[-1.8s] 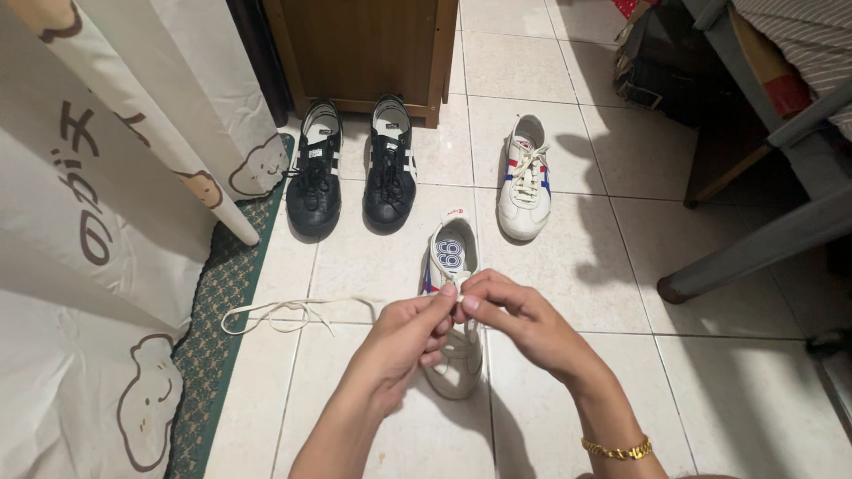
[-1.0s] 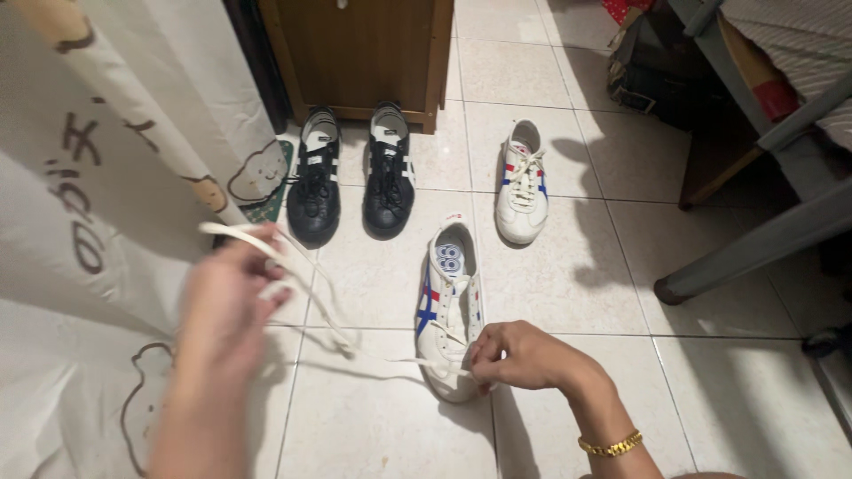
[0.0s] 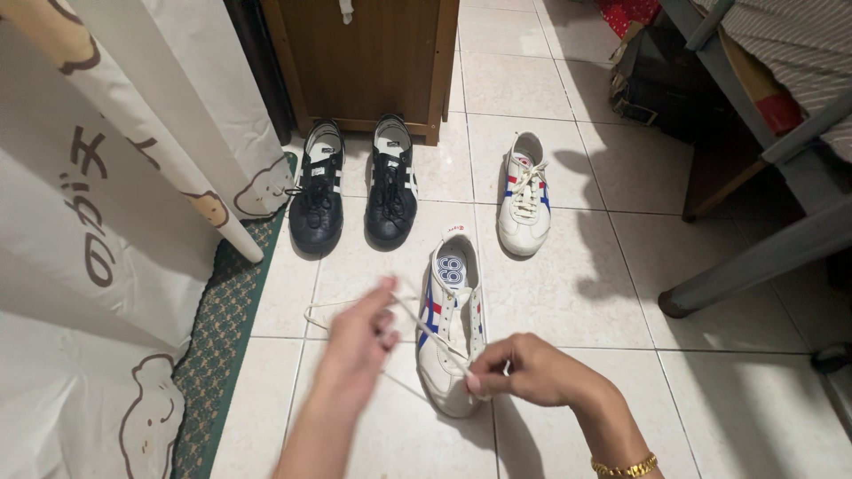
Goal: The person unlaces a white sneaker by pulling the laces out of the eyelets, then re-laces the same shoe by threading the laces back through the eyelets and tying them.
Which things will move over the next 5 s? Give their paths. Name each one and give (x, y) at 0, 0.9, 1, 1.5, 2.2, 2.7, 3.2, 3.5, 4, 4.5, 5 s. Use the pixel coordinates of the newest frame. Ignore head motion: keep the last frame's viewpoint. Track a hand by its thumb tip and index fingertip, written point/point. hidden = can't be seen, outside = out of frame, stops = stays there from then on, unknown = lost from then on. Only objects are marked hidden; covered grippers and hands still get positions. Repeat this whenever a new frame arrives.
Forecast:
white shoelace: (410, 314) (414, 345) (402, 328) (388, 347) (411, 361) (462, 389) (454, 382) (452, 383) (435, 402) (443, 406) (443, 406)
left hand: (385, 285)/(398, 289) (411, 290)/(424, 295) (369, 278)/(381, 282) (239, 247)/(254, 249) (162, 232)/(176, 232) (377, 276)/(382, 285) (441, 311)/(442, 321) (433, 318)/(437, 327) (431, 362)/(431, 379) (437, 372)/(435, 391) (438, 368)/(437, 386)
right hand: (471, 385)/(473, 386) (435, 344)/(438, 359) (439, 366)/(440, 377) (538, 455)/(548, 443) (547, 437)/(555, 429) (501, 325)/(510, 329) (451, 299)/(447, 305) (445, 309)/(444, 312) (446, 360)/(456, 353) (449, 354)/(452, 363) (447, 355)/(453, 365)

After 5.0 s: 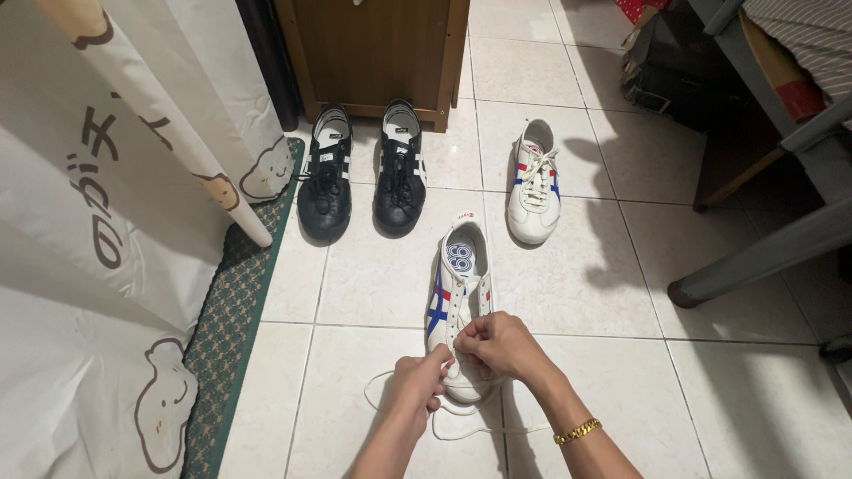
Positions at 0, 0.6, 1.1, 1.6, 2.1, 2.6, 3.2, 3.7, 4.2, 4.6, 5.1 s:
white shoelace: (454, 392) (466, 397) (471, 394) (474, 397) (469, 399) (465, 400) (466, 405) (468, 401) (468, 400) (469, 393) (479, 392)
left hand: (450, 354)/(449, 372) (453, 357)/(448, 371) (445, 357)/(442, 359) (445, 355)/(438, 354) (445, 353)/(438, 355) (458, 362)/(436, 350) (452, 327)/(435, 317) (451, 339)/(445, 330) (448, 334)/(446, 324) (457, 338)/(455, 322) (465, 320)/(459, 311)
right hand: (459, 342)/(465, 352) (458, 343)/(462, 353) (466, 345)/(459, 343) (457, 344)/(453, 349) (459, 349)/(452, 351) (462, 343)/(461, 345) (461, 340)/(469, 340) (475, 348)/(466, 335) (474, 332)/(472, 322) (473, 326)/(473, 316) (472, 309)/(473, 299)

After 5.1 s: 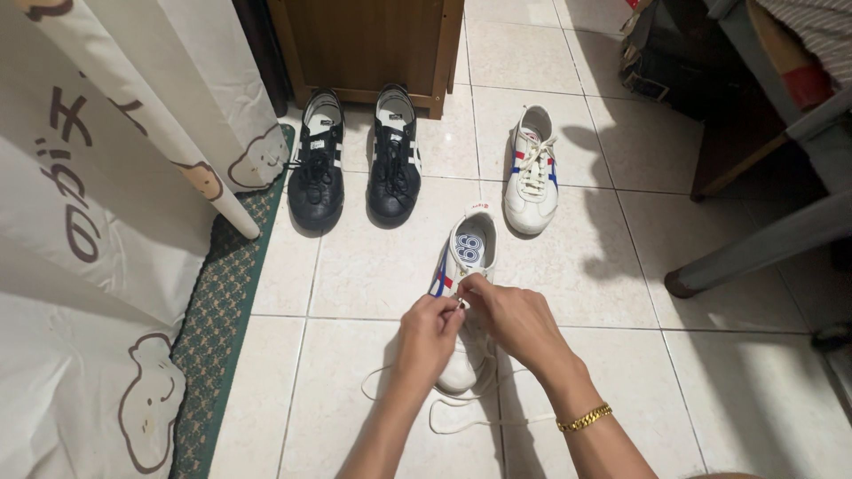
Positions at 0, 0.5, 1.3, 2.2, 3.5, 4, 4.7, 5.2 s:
white sneaker with blue and red stripes: (462, 301) (464, 302) (463, 302) (463, 302) (460, 303) (448, 299) (445, 314) (445, 315)
white shoelace: (477, 386) (474, 387) (477, 382) (479, 379) (476, 368) (435, 337) (438, 312) (412, 323)
left hand: (462, 314)/(456, 305) (460, 314)/(454, 305) (461, 314)/(459, 305) (463, 317)/(461, 315) (449, 339)/(443, 306) (414, 321)/(430, 293) (409, 347)/(412, 298) (370, 320)/(376, 308)
right hand: (468, 303)/(470, 293) (461, 318)/(472, 319) (466, 318)/(473, 322) (473, 325)/(482, 319) (465, 287)/(471, 284) (548, 241)/(544, 245) (533, 264)/(529, 271) (534, 264)/(529, 270)

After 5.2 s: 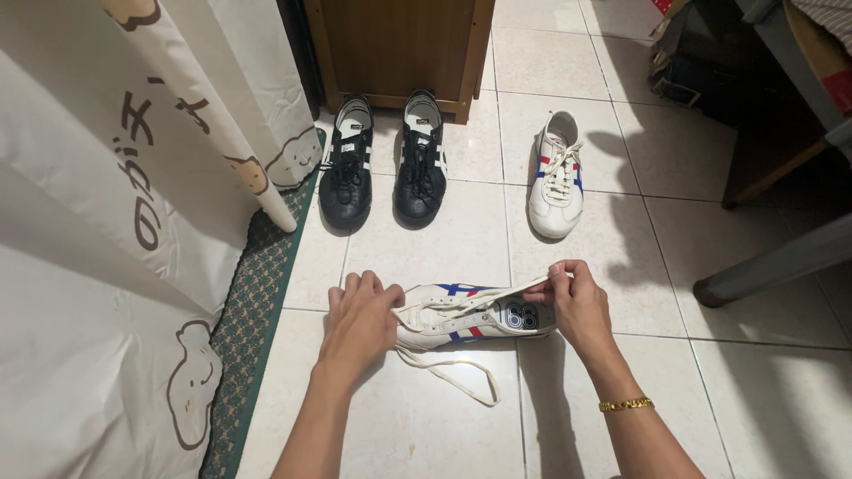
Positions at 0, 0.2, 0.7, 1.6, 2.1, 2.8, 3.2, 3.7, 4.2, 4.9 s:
white shoelace: (433, 319) (432, 318) (423, 299) (507, 293) (517, 291) (508, 290) (423, 294) (462, 305) (474, 309) (490, 304)
left hand: (392, 315)/(398, 303) (401, 295)/(397, 294) (198, 188)/(210, 220) (455, 338)/(449, 293) (498, 297)/(499, 302) (496, 293)/(495, 295) (493, 295)/(495, 287) (473, 323)/(458, 284) (452, 336)/(442, 290) (443, 344)/(400, 264)
right hand: (556, 266)/(550, 273) (556, 265)/(551, 274) (561, 266)/(555, 273) (698, 267)/(691, 272) (705, 251)/(691, 257) (600, 306)/(607, 307) (495, 271)/(488, 288) (500, 295)/(512, 317) (532, 305)/(536, 327) (565, 296)/(579, 317)

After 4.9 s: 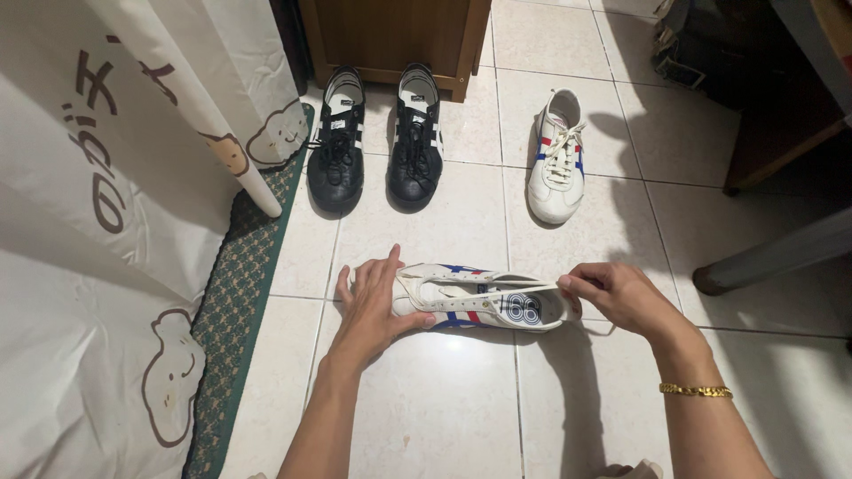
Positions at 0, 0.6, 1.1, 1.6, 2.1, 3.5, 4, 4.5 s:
white shoelace: (489, 290) (500, 285) (503, 291) (504, 290) (506, 292) (529, 302) (539, 305) (539, 307)
left hand: (440, 332)/(395, 249) (382, 279)/(374, 277) (386, 261)/(393, 268) (364, 262)/(358, 265) (373, 256)/(370, 269) (395, 274)/(392, 260) (404, 280)/(398, 263) (398, 274)/(403, 280)
right hand: (566, 282)/(579, 304) (602, 276)/(609, 286) (598, 287)/(607, 297) (591, 293)/(599, 301) (589, 299)/(598, 310) (629, 312)/(642, 316) (642, 326)/(656, 335) (645, 322)/(652, 326)

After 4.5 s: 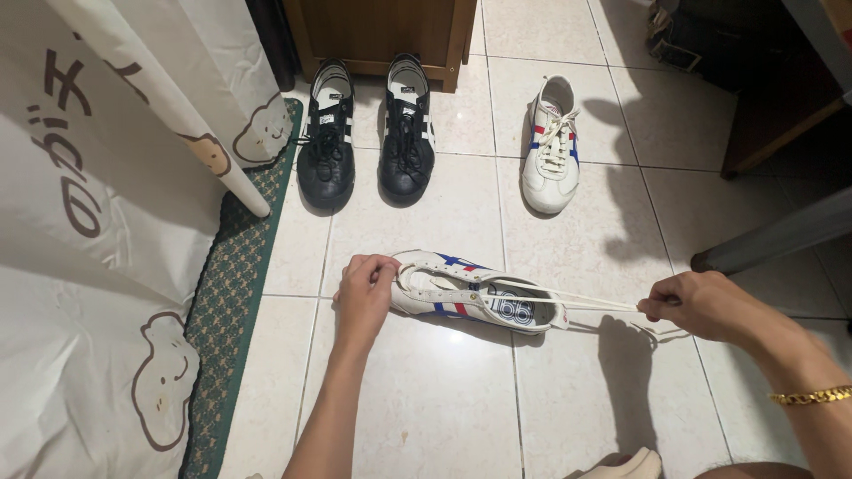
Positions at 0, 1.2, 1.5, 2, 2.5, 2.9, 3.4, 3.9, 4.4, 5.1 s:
white shoelace: (535, 295) (539, 294) (543, 294) (546, 293) (547, 291) (538, 288) (547, 289) (553, 252) (567, 256) (530, 285)
left hand: (391, 266)/(397, 272) (404, 275)/(401, 284) (406, 276)/(403, 284) (406, 278)/(405, 285) (404, 277)/(404, 284) (405, 270)/(393, 251) (400, 267)/(393, 251) (404, 262)/(394, 258) (501, 265)/(509, 285) (517, 283)/(521, 261)
right hand: (643, 308)/(651, 312) (651, 304)/(664, 316) (652, 303)/(666, 312) (657, 301)/(672, 312) (659, 296)/(674, 308) (639, 304)/(657, 324) (654, 297)/(657, 308) (690, 216)/(663, 228) (685, 201)/(683, 235) (508, 230)/(531, 287)

